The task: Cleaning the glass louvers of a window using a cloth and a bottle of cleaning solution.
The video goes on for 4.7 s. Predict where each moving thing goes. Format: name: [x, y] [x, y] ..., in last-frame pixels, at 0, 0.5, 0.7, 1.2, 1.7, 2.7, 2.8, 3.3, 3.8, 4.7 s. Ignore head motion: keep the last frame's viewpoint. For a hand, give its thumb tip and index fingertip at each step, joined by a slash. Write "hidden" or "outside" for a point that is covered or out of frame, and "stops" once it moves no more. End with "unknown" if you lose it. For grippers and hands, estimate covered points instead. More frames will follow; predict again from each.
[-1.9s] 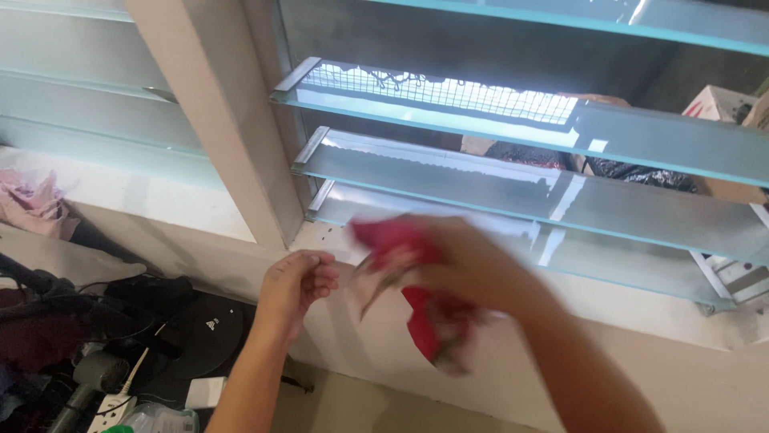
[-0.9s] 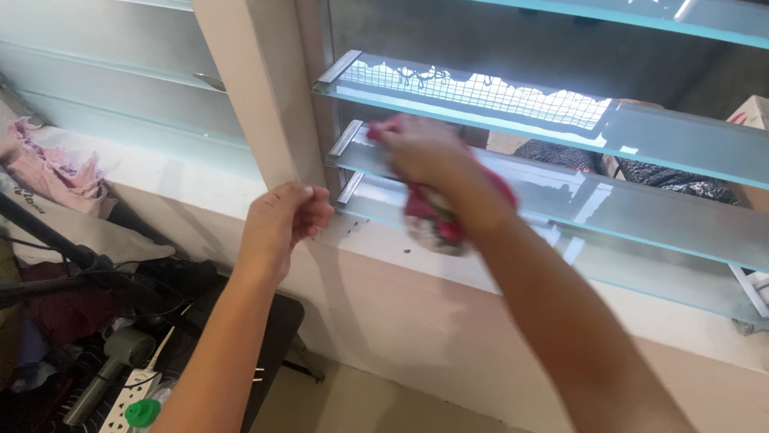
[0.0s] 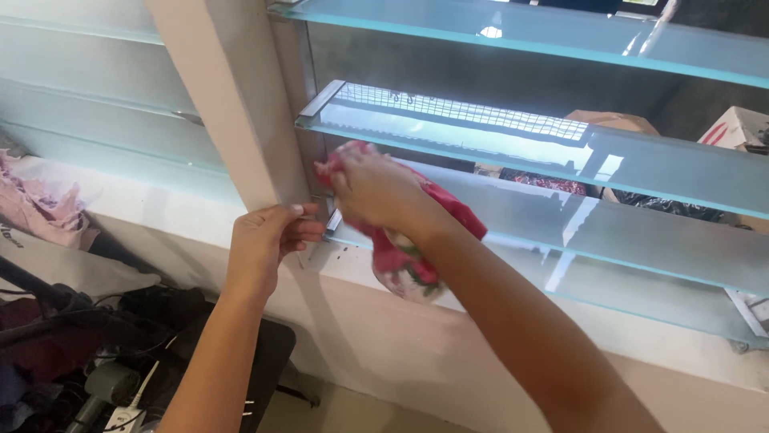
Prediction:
red floral cloth: [402, 226] [400, 217] [400, 212] [601, 266] [411, 214] [391, 216] [398, 207] [401, 213] [679, 280] [460, 220]
left hand: [294, 205]/[313, 206] [297, 205]/[314, 206] [296, 205]/[314, 207] [299, 205]/[317, 203] [300, 208]/[317, 209] [303, 205]/[317, 207] [304, 205]/[318, 208] [313, 204]/[329, 208] [371, 202]/[391, 213] [303, 195]/[322, 217]
right hand: [335, 209]/[334, 179] [341, 174]/[345, 164] [337, 173]/[352, 147] [543, 225]/[550, 213] [359, 198]/[359, 184] [345, 159]/[357, 166] [344, 164]/[356, 148] [348, 166]/[355, 138] [627, 218]/[628, 210] [409, 205]/[412, 201]

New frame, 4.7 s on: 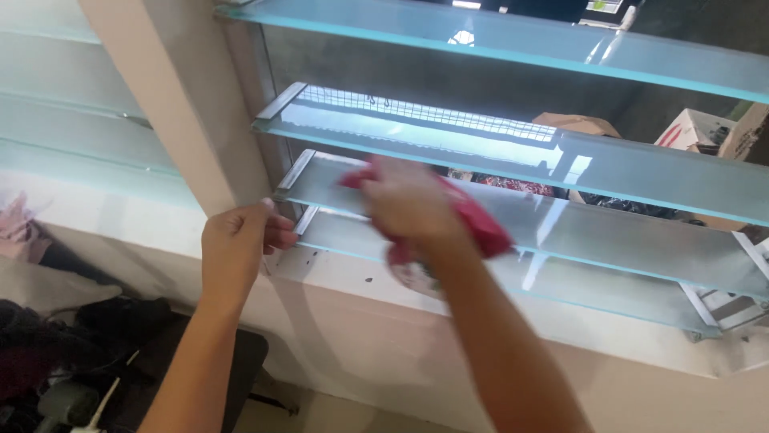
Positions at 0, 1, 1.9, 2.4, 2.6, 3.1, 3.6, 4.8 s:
red floral cloth: [427, 223] [369, 229] [387, 239] [378, 230] [366, 227] [380, 236] [370, 225] [526, 254]
left hand: [263, 201]/[285, 223] [259, 209]/[273, 241] [259, 209]/[274, 239] [262, 207]/[276, 237] [261, 207]/[275, 236] [264, 205]/[277, 233] [262, 203]/[277, 229] [293, 197]/[313, 227]
right hand: [375, 208]/[379, 204] [317, 196]/[324, 185] [336, 206]/[329, 192] [316, 177]/[320, 162] [313, 201]/[317, 200] [343, 233]/[333, 210] [322, 193]/[317, 178] [479, 199]/[479, 190]

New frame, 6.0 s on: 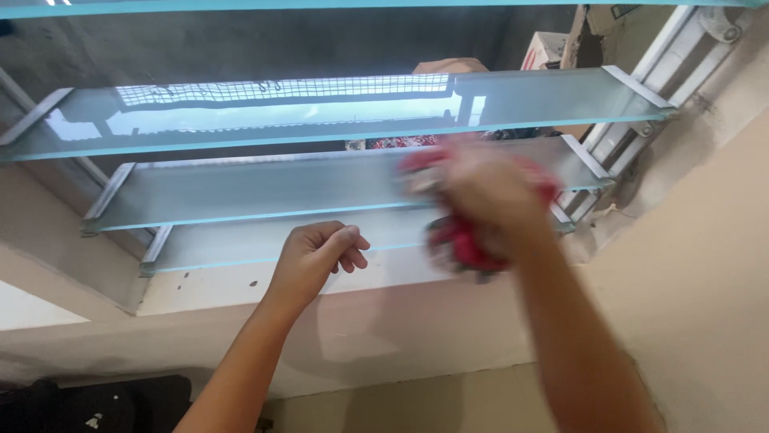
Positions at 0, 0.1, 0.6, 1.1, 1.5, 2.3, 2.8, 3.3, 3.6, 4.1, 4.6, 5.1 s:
red floral cloth: [475, 210] [417, 221] [525, 206] [527, 205] [529, 206] [447, 208] [499, 204] [513, 201] [504, 200] [500, 209] [481, 203] [489, 203]
left hand: [350, 230]/[363, 249] [362, 230]/[374, 249] [359, 230]/[375, 249] [346, 213]/[364, 232] [330, 209]/[352, 219] [328, 189]/[350, 198] [325, 194]/[347, 207] [344, 190]/[364, 204] [339, 192]/[362, 204] [327, 191]/[350, 201] [327, 192]/[348, 199] [316, 185]/[361, 204]
right hand: [444, 166]/[451, 159] [389, 190]/[391, 183] [514, 134]/[525, 129] [513, 145]/[518, 134] [513, 136]/[530, 124] [428, 153]/[435, 145] [478, 138]/[494, 135] [503, 139]/[511, 124] [495, 140]/[507, 119] [490, 145]/[505, 122] [456, 138]/[462, 146] [472, 149]/[474, 147]

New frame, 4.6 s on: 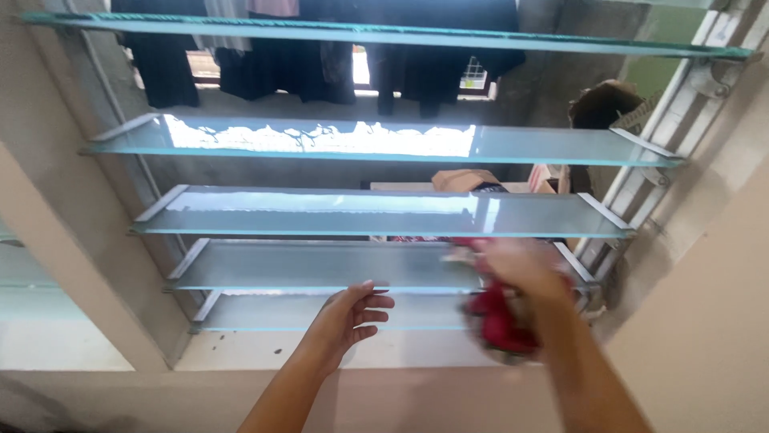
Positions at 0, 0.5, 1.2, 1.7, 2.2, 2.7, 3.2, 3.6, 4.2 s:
red floral cloth: [502, 303] [510, 304] [535, 323] [520, 311] [495, 304] [436, 308] [396, 309] [349, 320] [329, 317]
left hand: [366, 282]/[382, 290] [358, 276]/[393, 295] [346, 275]/[384, 299] [325, 278]/[368, 299] [263, 294]/[309, 304] [233, 298]/[277, 307] [183, 307]/[228, 311] [146, 316]/[194, 313] [78, 369]/[133, 357]
right hand: [478, 243]/[484, 250] [493, 254]/[495, 251] [518, 260]/[531, 246] [516, 272]/[525, 252] [474, 242]/[483, 248] [413, 273]/[412, 256] [376, 274]/[380, 271] [289, 280]/[300, 262] [276, 295]/[280, 274]

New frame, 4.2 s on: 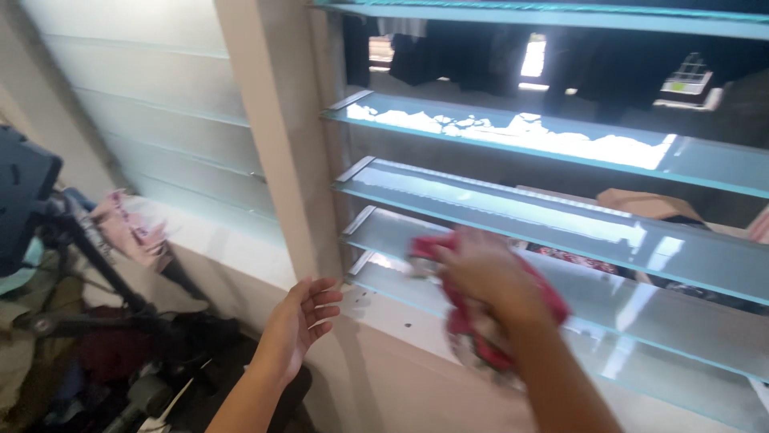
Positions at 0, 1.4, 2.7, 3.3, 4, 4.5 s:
red floral cloth: [483, 307] [387, 274] [699, 387] [466, 287] [456, 300] [751, 414]
left hand: [305, 280]/[332, 284] [265, 297]/[295, 295] [475, 297]/[492, 306] [444, 298]/[456, 310] [394, 299]/[404, 296] [497, 312]/[510, 314]
right hand: [441, 271]/[445, 254] [343, 226]/[361, 200] [690, 311]/[714, 293] [419, 250]/[439, 229] [409, 289]/[411, 260] [758, 384]/[746, 334]

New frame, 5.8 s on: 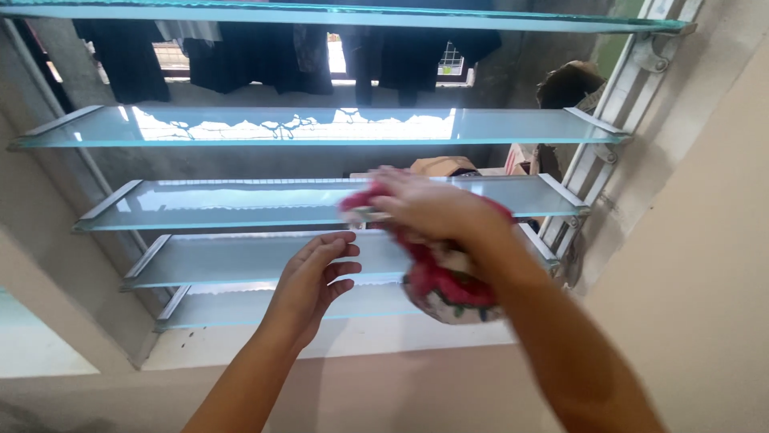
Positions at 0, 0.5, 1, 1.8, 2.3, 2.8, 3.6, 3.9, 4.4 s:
red floral cloth: [442, 259] [459, 257] [543, 251] [453, 251] [533, 250] [541, 249] [512, 250] [438, 248] [552, 250]
left hand: [337, 244]/[354, 239] [344, 238]/[360, 236] [325, 237]/[337, 237] [283, 229]/[293, 233] [290, 227]/[300, 232] [287, 228]/[299, 235] [284, 229]/[296, 237] [290, 231]/[297, 240] [276, 245]/[282, 238]
right hand: [399, 224]/[375, 205] [399, 219]/[392, 190] [501, 172]/[507, 174] [408, 211]/[392, 203] [499, 214]/[492, 200] [503, 196]/[495, 179] [478, 198]/[479, 184] [383, 216]/[384, 195] [512, 189]/[522, 173]

